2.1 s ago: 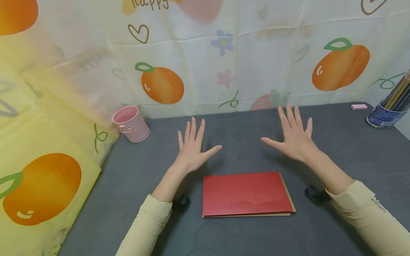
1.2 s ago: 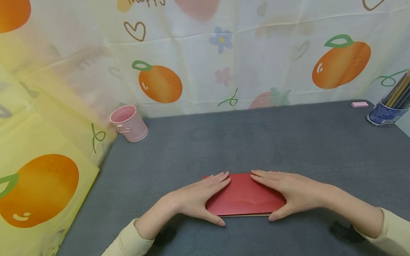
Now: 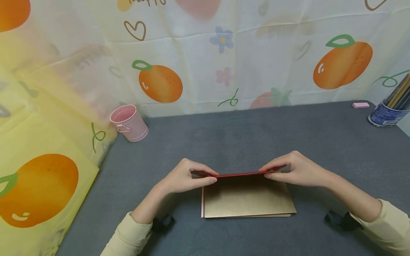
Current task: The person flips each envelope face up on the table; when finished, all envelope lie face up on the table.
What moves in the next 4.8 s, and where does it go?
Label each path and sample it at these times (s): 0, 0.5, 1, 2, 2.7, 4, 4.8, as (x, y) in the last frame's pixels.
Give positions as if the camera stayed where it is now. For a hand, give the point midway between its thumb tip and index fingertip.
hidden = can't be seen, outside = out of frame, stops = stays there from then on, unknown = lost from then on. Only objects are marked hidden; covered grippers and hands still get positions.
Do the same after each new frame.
small red envelope: (242, 174) (238, 162) (237, 161) (201, 132) (182, 130) (180, 133) (180, 134)
left hand: (212, 179) (198, 173) (197, 173) (165, 140) (148, 140) (159, 131) (221, 190)
right hand: (260, 175) (263, 166) (260, 167) (226, 133) (206, 130) (215, 127) (250, 187)

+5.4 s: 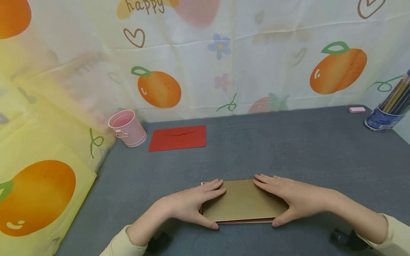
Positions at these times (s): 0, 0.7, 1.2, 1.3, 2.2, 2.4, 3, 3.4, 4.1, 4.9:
gold envelope: (246, 200) (240, 172) (241, 168) (241, 168) (239, 149) (239, 141) (241, 131) (241, 131) stops
left hand: (219, 205) (210, 174) (205, 174) (204, 176) (201, 162) (201, 152) (205, 141) (206, 140) (207, 141) (209, 148)
right hand: (257, 199) (260, 172) (266, 172) (268, 174) (269, 161) (269, 151) (267, 135) (266, 134) stops

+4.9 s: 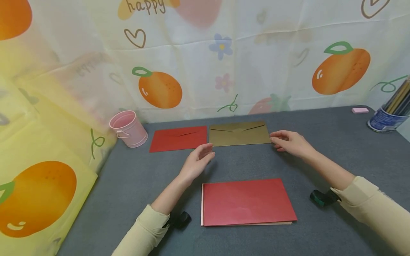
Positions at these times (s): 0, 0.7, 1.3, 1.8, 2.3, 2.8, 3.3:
large red envelope: (247, 202) (247, 202) (248, 201) (246, 185) (242, 173) (243, 168) (245, 161)
left hand: (210, 149) (224, 199) (220, 207) (215, 187) (207, 182) (204, 178) (206, 174)
right hand: (265, 137) (262, 189) (265, 198) (267, 184) (266, 175) (268, 173) (274, 171)

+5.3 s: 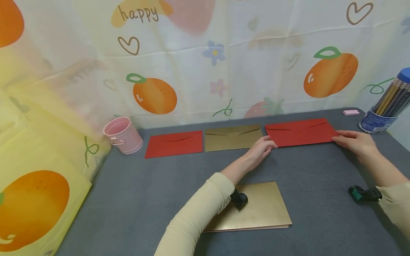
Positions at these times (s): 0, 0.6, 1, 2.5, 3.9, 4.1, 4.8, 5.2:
gold envelope: (251, 208) (251, 208) (251, 208) (251, 208) (236, 177) (236, 175) (224, 163) (197, 159)
left hand: (269, 140) (268, 140) (268, 141) (228, 213) (204, 182) (201, 182) (188, 171) (162, 165)
right hand: (329, 133) (325, 132) (324, 133) (253, 207) (264, 178) (264, 177) (253, 171) (228, 161)

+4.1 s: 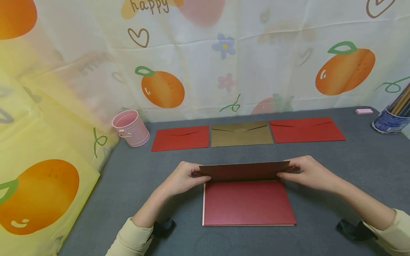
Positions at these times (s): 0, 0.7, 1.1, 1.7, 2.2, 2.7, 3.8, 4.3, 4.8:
gold envelope: (244, 171) (232, 159) (205, 154) (176, 164) stops
left hand: (208, 177) (194, 166) (168, 159) (141, 168) (141, 169) (143, 170) (210, 188) (218, 209) (217, 211)
right hand: (272, 175) (261, 168) (235, 158) (208, 164) (204, 166) (205, 166) (246, 174) (263, 207) (263, 205)

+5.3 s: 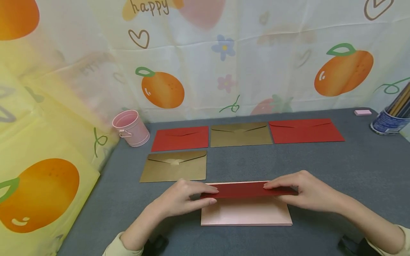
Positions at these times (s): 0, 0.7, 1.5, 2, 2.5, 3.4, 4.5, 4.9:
dark red envelope: (247, 190) (244, 185) (244, 164) stops
left hand: (212, 197) (207, 186) (203, 159) (207, 156) (207, 158) (208, 160) (215, 208) (213, 208)
right hand: (265, 193) (270, 185) (272, 160) (272, 154) (273, 155) (272, 155) (261, 198) (263, 205)

